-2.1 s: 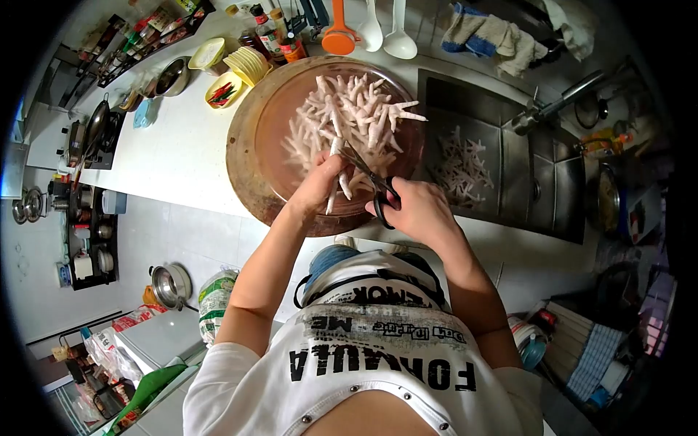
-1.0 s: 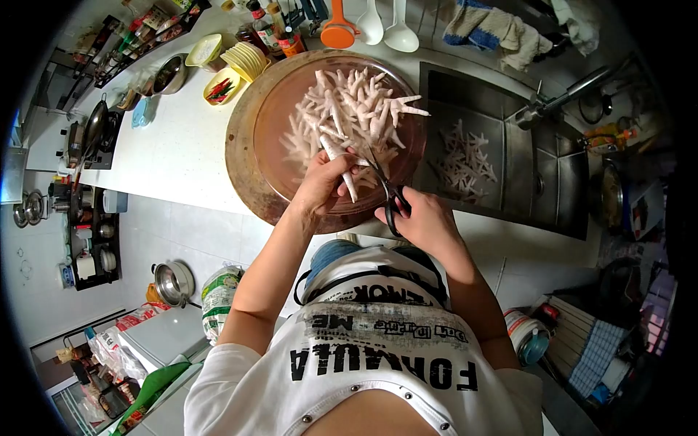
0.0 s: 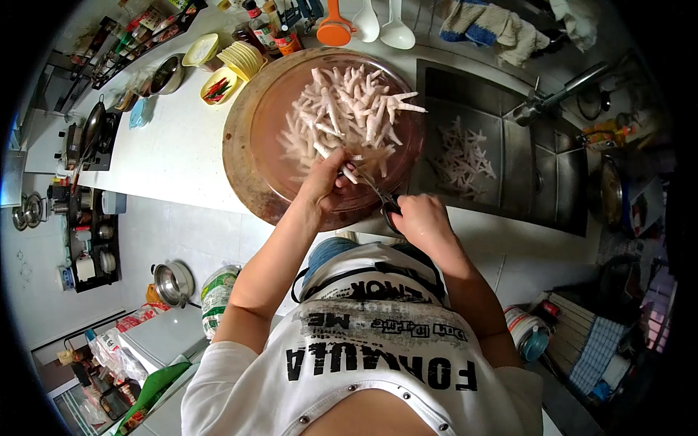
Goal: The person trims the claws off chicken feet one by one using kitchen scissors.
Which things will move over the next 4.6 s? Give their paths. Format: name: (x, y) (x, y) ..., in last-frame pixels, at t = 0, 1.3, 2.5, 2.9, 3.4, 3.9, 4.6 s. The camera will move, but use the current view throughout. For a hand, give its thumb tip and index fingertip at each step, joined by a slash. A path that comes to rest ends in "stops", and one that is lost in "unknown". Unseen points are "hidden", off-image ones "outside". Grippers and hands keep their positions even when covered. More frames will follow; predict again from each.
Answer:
black-handled kitchen scissors: (382, 197) (413, 117) (382, 176) (381, 174) (385, 181) (374, 177) (379, 163)
raw chicken foot: (337, 162) (345, 147) (342, 156) (350, 170) (341, 157) (330, 157) (340, 151)
left hand: (345, 150)/(347, 158) (352, 141)/(360, 138) (353, 153)/(357, 146) (359, 171)/(359, 156) (355, 160)/(355, 139) (322, 137)/(342, 122) (362, 147)/(364, 145)
right hand: (387, 214)/(404, 213) (385, 135)/(388, 132) (369, 193)/(388, 206) (371, 198)/(398, 201) (374, 195)/(388, 212) (360, 194)/(380, 208) (367, 186)/(395, 192)

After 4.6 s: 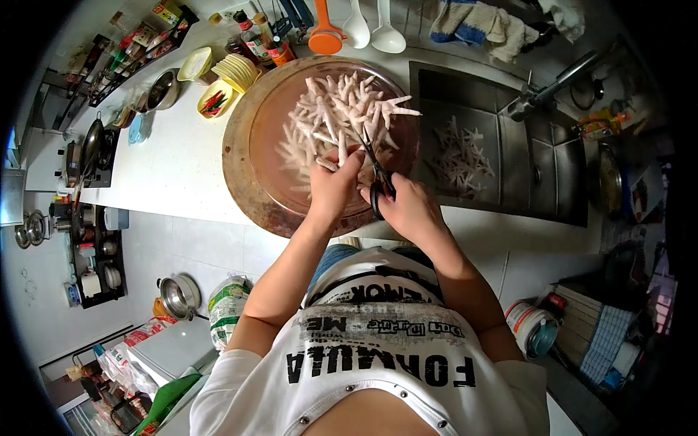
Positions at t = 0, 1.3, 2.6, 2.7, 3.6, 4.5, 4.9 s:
black-handled kitchen scissors: (376, 169) (484, 166) (378, 173) (377, 175) (369, 179) (395, 167) (408, 165)
raw chicken foot: hidden hidden (330, 157) (332, 158) (340, 163) (343, 162) (353, 165)
left hand: (359, 154)/(361, 152) (346, 185)/(339, 176) (329, 164)/(335, 147) (310, 148)/(333, 139) (358, 169)/(354, 160) (352, 164)/(344, 145) (348, 187)/(356, 165)
right hand: (366, 192)/(394, 196) (484, 171)/(465, 187) (367, 192)/(386, 196) (367, 192)/(385, 194) (368, 203)/(395, 197) (388, 183)/(407, 193) (398, 180)/(417, 189)

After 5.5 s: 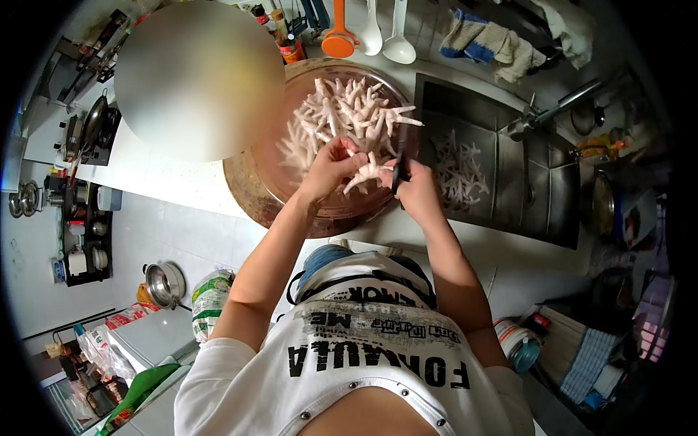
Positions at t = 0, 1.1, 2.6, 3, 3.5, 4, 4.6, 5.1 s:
black-handled kitchen scissors: (399, 159) (377, 172) (381, 185) (385, 194) (401, 151) (393, 170) (381, 187) (383, 190)
raw chicken foot: (369, 172) (353, 149) (358, 178) (358, 188) (368, 171) (367, 177) (360, 173) (361, 174)
left hand: (367, 160)/(363, 156) (353, 137)/(361, 141) (361, 169)/(363, 180) (359, 186)/(360, 192) (378, 181)/(386, 174) (362, 166)/(365, 166) (361, 182)/(357, 176) (363, 182)/(358, 180)
right hand: (380, 171)/(383, 169) (379, 199)/(398, 192) (381, 211)/(408, 202) (395, 211)/(413, 204) (374, 173)/(377, 170) (382, 191)/(403, 190) (378, 212)/(405, 205) (380, 207)/(401, 212)

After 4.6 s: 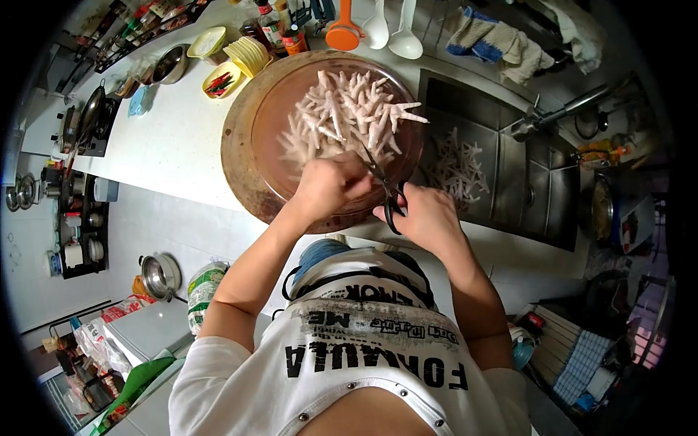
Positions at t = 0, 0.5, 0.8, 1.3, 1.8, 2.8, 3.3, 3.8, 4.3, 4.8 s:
black-handled kitchen scissors: (385, 185) (386, 188) (398, 181) (383, 176) (388, 178) (378, 182) (379, 181) (382, 185) (482, 175) (488, 180)
raw chicken foot: (363, 170) (364, 170) (341, 158) (350, 167) (340, 149) (344, 164) (351, 165) (353, 163) (455, 164) hidden
left hand: (365, 179)/(360, 173) (366, 179)/(361, 177) (354, 151)/(350, 155) (361, 168)/(362, 154) (351, 152)/(351, 149) (359, 166)/(362, 162) (365, 167)/(365, 165) (362, 168)/(361, 164) (448, 155)/(430, 128) (323, 115)/(344, 103)
right hand: (381, 211)/(409, 204) (383, 205)/(404, 210) (382, 192)/(394, 202) (374, 196)/(401, 200) (376, 192)/(388, 208) (364, 203)/(387, 205) (363, 202)/(386, 204) (372, 204)/(393, 209) (479, 177)/(472, 187) (483, 184)/(465, 198)

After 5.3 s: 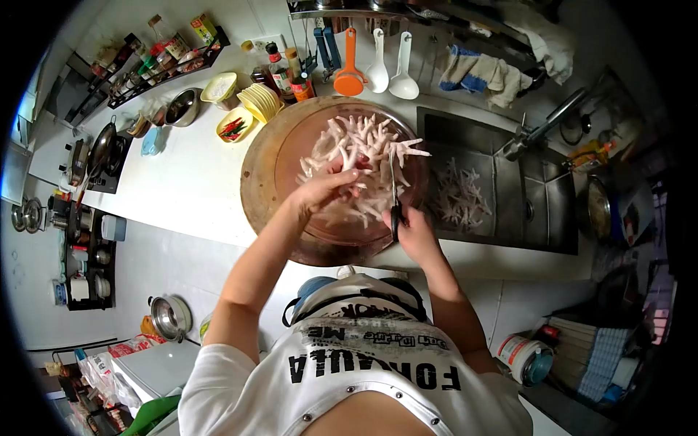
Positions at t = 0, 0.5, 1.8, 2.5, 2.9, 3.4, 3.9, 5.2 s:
black-handled kitchen scissors: (394, 198) (366, 202) (363, 200) (368, 205) (377, 197) (376, 196) (365, 201) (359, 209)
raw chicken foot: (349, 163) (344, 188) (343, 192) (343, 193) (346, 192) (340, 184) (341, 196) (333, 192)
left hand: (357, 175)/(365, 161) (348, 193)/(350, 188) (347, 198)/(348, 184) (345, 201)/(346, 188) (343, 182)/(345, 185) (351, 183)/(357, 181) (351, 191)/(349, 187) (346, 194)/(343, 193)
right hand: (384, 215)/(392, 222) (361, 222)/(381, 221) (356, 219)/(375, 213) (367, 220)/(385, 222) (363, 211)/(377, 218) (362, 210)/(379, 218) (357, 220)/(381, 220) (347, 227)/(373, 231)

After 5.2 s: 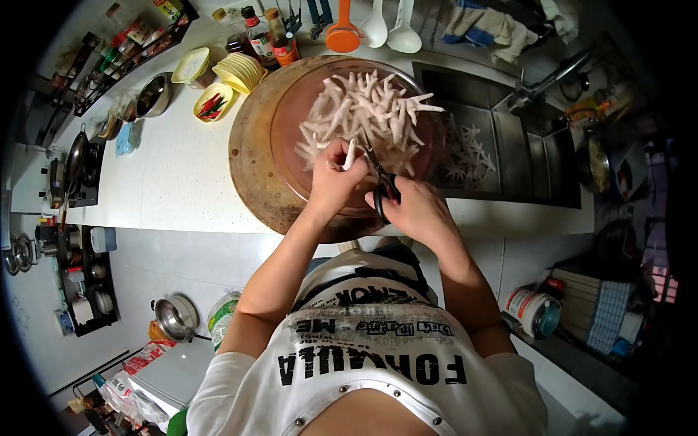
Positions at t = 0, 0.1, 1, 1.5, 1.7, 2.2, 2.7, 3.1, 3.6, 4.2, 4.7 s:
black-handled kitchen scissors: (380, 175) (381, 178) (399, 167) (414, 145) (422, 140) (393, 185) (399, 187) (399, 190) (401, 164) (412, 158) (394, 178)
raw chicken foot: (347, 159) (348, 163) (345, 162) (360, 174) (360, 169) (345, 168) (351, 167) (353, 169) (366, 180) (355, 150) (358, 150)
left hand: (363, 160)/(359, 159) (363, 164)/(356, 163) (351, 150)/(352, 143) (370, 162)/(370, 162) (377, 174)/(376, 167) (362, 172)/(359, 162) (363, 181)/(358, 160) (367, 173)/(361, 164) (371, 160)/(374, 155) (364, 165)/(366, 171) (367, 163)/(362, 177)
right hand: (370, 198)/(396, 199) (372, 202)/(399, 200) (384, 186)/(392, 196) (377, 168)/(381, 163) (391, 159)/(394, 156) (392, 213)/(418, 203) (401, 212)/(427, 202) (400, 211)/(417, 208) (382, 183)/(383, 188) (391, 178)/(399, 174) (396, 200)/(416, 185)

